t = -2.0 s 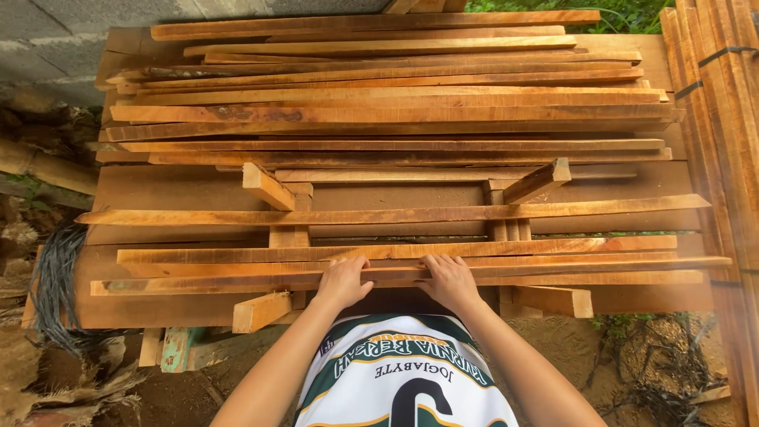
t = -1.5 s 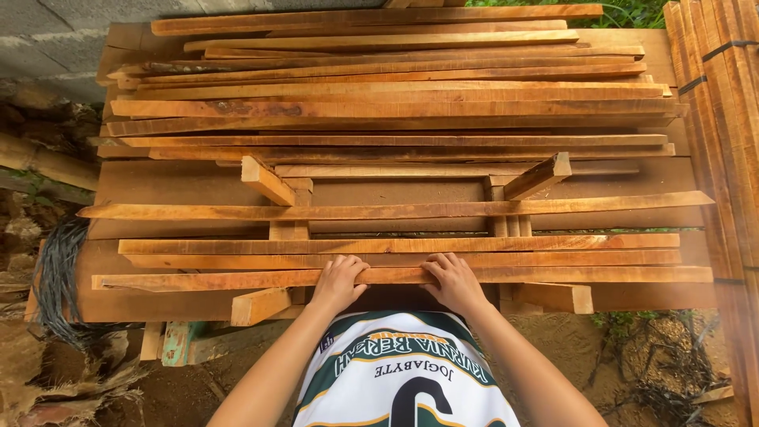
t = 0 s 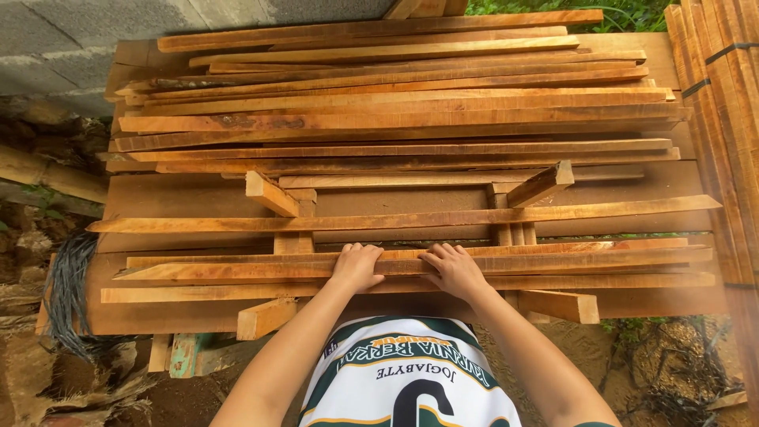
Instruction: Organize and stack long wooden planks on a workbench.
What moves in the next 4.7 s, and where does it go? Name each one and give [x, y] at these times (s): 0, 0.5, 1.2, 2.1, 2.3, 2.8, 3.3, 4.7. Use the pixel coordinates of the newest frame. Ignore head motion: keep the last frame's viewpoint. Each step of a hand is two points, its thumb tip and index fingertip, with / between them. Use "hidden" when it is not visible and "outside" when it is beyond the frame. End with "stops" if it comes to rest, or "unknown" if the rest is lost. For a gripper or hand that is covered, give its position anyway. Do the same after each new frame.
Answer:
wooden plank with a pointed end: [409, 266] [406, 256] [402, 242] stops
long tapered plank with a dark middle: [406, 221] [406, 221] [402, 219] [398, 248] [393, 231] [390, 217] stops
left hand: [382, 279]/[380, 250] [379, 271]/[377, 252] [370, 242]/[364, 216] [358, 269]/[359, 250] [358, 247]/[359, 228] [368, 191]/[362, 175] [372, 153]/[355, 128] [383, 155]/[379, 140]
right hand: [426, 278]/[423, 256] [425, 271]/[424, 252] [430, 234]/[433, 215] [432, 264]/[432, 243] [428, 246]/[429, 226] [425, 186]/[432, 163] [414, 151]/[430, 117] [425, 155]/[433, 128]

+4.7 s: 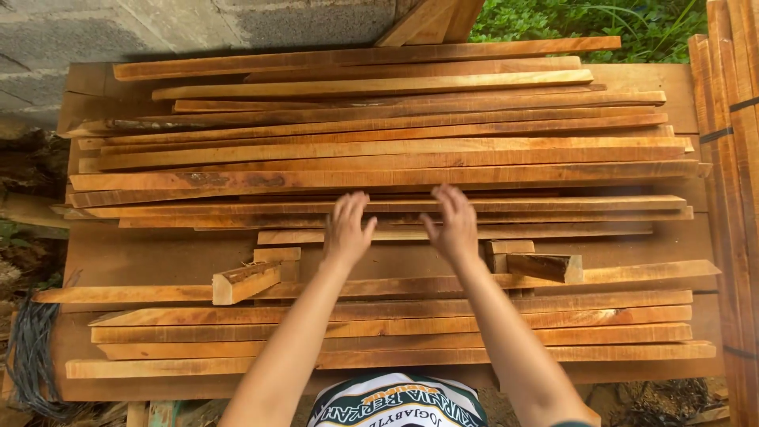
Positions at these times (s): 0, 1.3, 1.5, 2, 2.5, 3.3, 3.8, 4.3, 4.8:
orange plank with a dark knot: [387, 178] [395, 342] [396, 338] [397, 354] [396, 358] [392, 354] [393, 355] [394, 357] [398, 369]
left hand: [375, 216]/[370, 198] [364, 353]/[365, 330] [366, 351]/[367, 326] [358, 364]/[359, 339] [362, 367]/[358, 344] [355, 361]/[359, 339] [359, 363]/[360, 342] [376, 353]/[360, 349] [364, 233]/[349, 204]
right hand: [422, 214]/[431, 189] [433, 354]/[434, 331] [435, 352]/[434, 329] [424, 366]/[428, 344] [419, 369]/[424, 345] [417, 363]/[415, 342] [394, 324]/[402, 295] [394, 317]/[402, 297] [412, 233]/[429, 203]

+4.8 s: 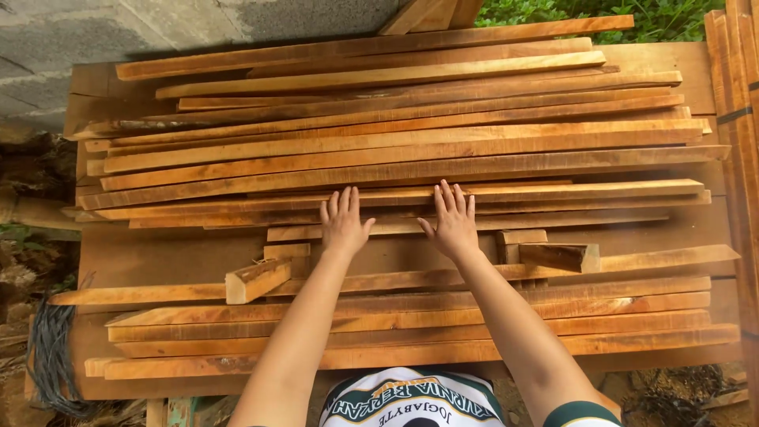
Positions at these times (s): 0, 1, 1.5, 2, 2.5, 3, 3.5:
long pale yellow wooden plank: [401, 197] [408, 277] [402, 339] [401, 335] [401, 341] [402, 341] [395, 342]
left hand: [372, 221]/[355, 191] [363, 296]/[354, 263] [374, 343]/[370, 322] [372, 339]/[370, 321] [370, 334]/[371, 325] [371, 345]/[364, 330] [370, 348]/[363, 325]
right hand: [420, 220]/[437, 188] [479, 286]/[488, 252] [453, 347]/[452, 321] [435, 344]/[444, 322] [443, 338]/[444, 326] [441, 344]/[443, 329] [429, 343]/[432, 323]

